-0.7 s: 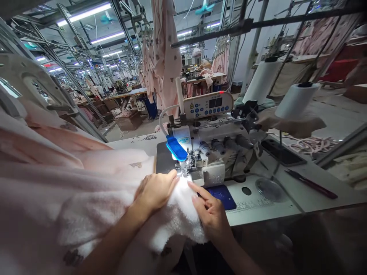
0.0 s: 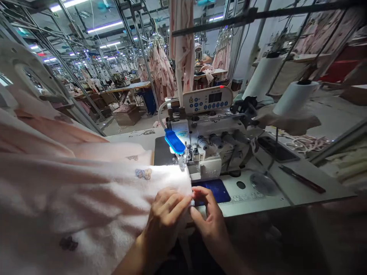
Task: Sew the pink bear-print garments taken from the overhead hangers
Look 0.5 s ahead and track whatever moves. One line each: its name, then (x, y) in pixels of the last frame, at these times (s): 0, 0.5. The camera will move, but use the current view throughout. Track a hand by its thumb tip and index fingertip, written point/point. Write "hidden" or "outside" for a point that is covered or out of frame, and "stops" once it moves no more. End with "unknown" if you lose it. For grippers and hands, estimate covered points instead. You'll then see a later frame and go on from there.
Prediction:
left hand: (185, 211)/(194, 201) (184, 223)/(192, 216)
right hand: (190, 203)/(192, 189) (189, 223)/(194, 233)

